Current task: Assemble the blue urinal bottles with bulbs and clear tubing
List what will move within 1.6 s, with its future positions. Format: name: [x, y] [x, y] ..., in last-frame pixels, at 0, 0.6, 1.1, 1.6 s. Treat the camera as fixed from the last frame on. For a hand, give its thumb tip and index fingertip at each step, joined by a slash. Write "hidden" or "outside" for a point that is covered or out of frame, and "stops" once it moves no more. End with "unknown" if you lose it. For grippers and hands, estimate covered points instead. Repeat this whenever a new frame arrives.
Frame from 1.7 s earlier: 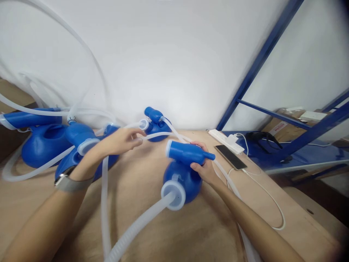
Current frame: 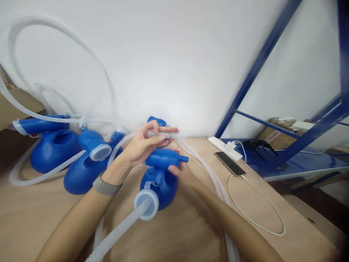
blue urinal bottle with bulb: [160, 180] [156, 181] [152, 179] [148, 181]
clear corrugated tube with metal clip: [180, 138] [173, 146] [181, 151] [177, 154]
left hand: [169, 136]/[156, 136] [172, 149]/[178, 147] [165, 164]/[163, 147] [161, 162]/[159, 153]
right hand: [165, 164]/[163, 148] [176, 147]/[169, 135] [184, 151]/[175, 145] [180, 155]/[172, 152]

